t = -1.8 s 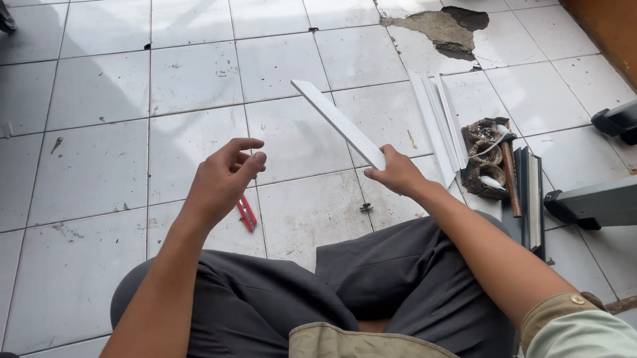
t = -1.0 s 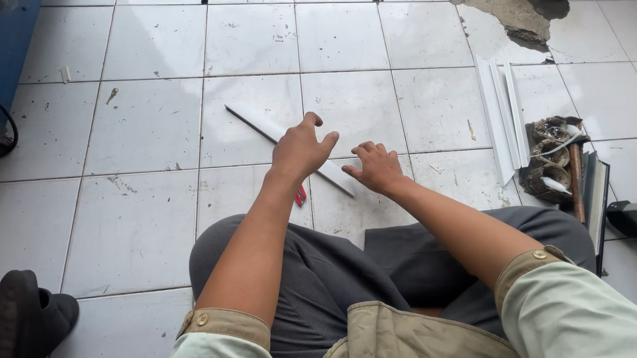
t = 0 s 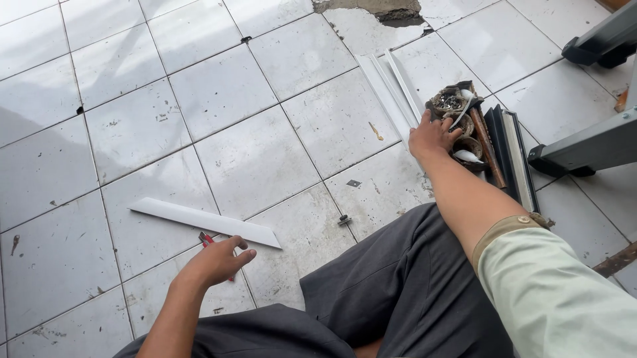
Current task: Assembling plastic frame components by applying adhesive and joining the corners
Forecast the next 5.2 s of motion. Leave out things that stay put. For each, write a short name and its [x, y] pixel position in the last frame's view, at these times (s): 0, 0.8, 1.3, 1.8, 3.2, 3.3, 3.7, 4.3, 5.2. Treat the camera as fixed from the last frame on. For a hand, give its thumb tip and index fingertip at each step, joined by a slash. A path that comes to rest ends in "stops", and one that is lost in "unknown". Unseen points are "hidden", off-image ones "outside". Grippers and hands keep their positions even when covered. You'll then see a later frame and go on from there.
short white mitred frame strip: [406, 92] [249, 224] [254, 223] [261, 224] [247, 180] [239, 173] [276, 162] [284, 168] [284, 168]
small white glue bottle: [468, 156] [468, 156] [468, 156] [468, 156] [468, 156] [468, 156] [468, 156] [468, 156] [360, 170]
left hand: [254, 257]/[247, 252] [236, 242]/[222, 202] [231, 250]/[226, 235] [233, 256]/[231, 245] [254, 223]/[248, 205] [249, 216]/[243, 195] [245, 201]/[236, 195] [241, 206]/[233, 200] [277, 209]/[268, 190]
right hand: [415, 126]/[431, 113] [307, 205]/[292, 192] [439, 138]/[450, 130] [451, 157]/[452, 147] [255, 228]/[265, 241] [253, 236]/[262, 245] [278, 215]/[285, 221] [349, 164]/[353, 160] [366, 160]/[369, 160]

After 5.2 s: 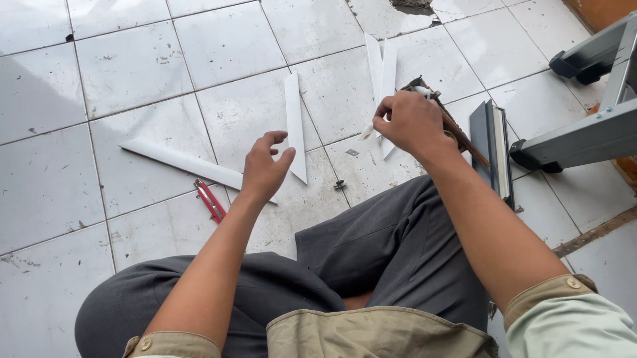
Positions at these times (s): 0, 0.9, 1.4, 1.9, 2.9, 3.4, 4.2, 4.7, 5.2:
small white glue bottle: [370, 128] [282, 148] [294, 154] [295, 157] [291, 146] stops
left hand: [290, 152]/[281, 134] [293, 151]/[294, 139] [304, 155]/[304, 144] [303, 162]/[310, 149] [299, 147]/[303, 134] stops
right hand: [377, 118]/[379, 121] [298, 141]/[296, 141] [305, 143]/[304, 145] [308, 152]/[310, 152] [302, 141]/[309, 149] [296, 142]/[305, 143] stops

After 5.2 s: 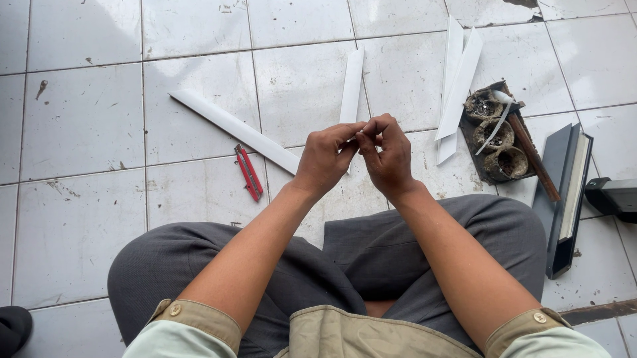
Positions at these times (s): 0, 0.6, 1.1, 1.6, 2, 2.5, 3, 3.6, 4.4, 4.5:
left hand: [358, 139]/[370, 123] [357, 138]/[369, 123] [356, 138]/[366, 124] [353, 139]/[360, 129] [354, 141]/[364, 131] [353, 138]/[363, 124] [351, 143]/[361, 132] [349, 138]/[358, 127] [357, 141]/[348, 139] [356, 141]/[347, 140]
right hand: [361, 133]/[367, 132] [359, 136]/[366, 133] [366, 131]/[364, 129] [360, 131]/[356, 131] [362, 130]/[355, 132] [356, 128]/[353, 126] [370, 126]/[363, 138] [353, 134]/[359, 133] stops

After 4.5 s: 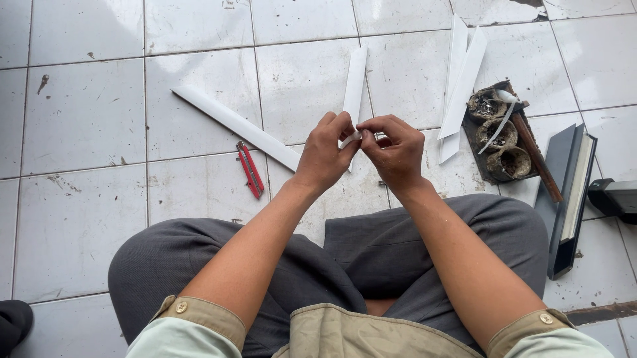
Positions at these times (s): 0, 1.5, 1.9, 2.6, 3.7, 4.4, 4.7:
left hand: [360, 138]/[351, 137] [356, 146]/[346, 143] [359, 139]/[343, 138] [355, 138]/[342, 137] [357, 137]/[367, 128] [354, 136]/[368, 127] [353, 147]/[363, 150]
right hand: [364, 127]/[361, 127] [358, 135]/[356, 132] [354, 129]/[354, 125] [353, 129]/[353, 125] [352, 130]/[355, 124] [355, 131]/[364, 129] [358, 145]/[367, 144]

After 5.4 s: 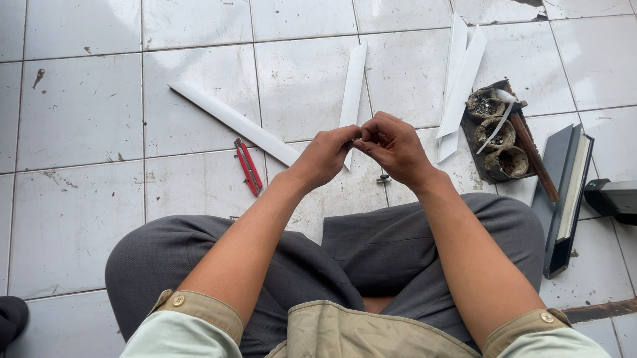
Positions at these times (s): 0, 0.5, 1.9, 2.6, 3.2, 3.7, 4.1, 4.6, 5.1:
small white glue bottle: [352, 141] [353, 131] [352, 137] [352, 137] [351, 140] [351, 141] [349, 138] [351, 138] [518, 147]
left hand: [351, 141]/[363, 143] [347, 135]/[365, 125] [343, 136]/[364, 130] [345, 137]/[365, 130] [346, 140]/[363, 140] [347, 142]/[359, 147] [352, 142]/[359, 133] [357, 149]/[355, 130] [357, 154]/[360, 121]
right hand: [356, 141]/[364, 141] [363, 129]/[368, 132] [356, 140]/[370, 141] [356, 138]/[375, 143] [355, 140]/[374, 145] [354, 141]/[372, 148] [354, 128]/[360, 130] [355, 133]/[362, 131] [524, 133]/[528, 133]

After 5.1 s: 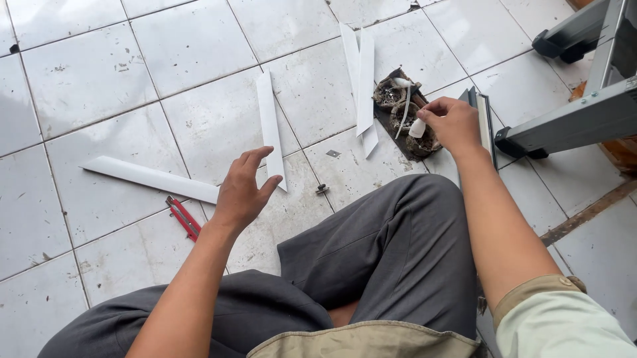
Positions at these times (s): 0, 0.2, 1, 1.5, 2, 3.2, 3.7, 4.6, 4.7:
small white glue bottle: [418, 127] [410, 135] [408, 136] [403, 135] [397, 134] stops
left hand: [277, 180]/[270, 149] [278, 182]/[273, 153] [278, 183]/[273, 155] [235, 129]/[240, 168] [237, 219]/[243, 187] [257, 180]/[246, 169] [256, 172]/[249, 171] [254, 170]/[251, 170] [250, 166]/[248, 168]
right hand: [422, 113]/[424, 111] [420, 120]/[422, 118] [411, 131]/[416, 125] [360, 72]/[361, 111] [278, 179]/[290, 182] [268, 147]/[255, 166] [263, 144]/[251, 165] stops

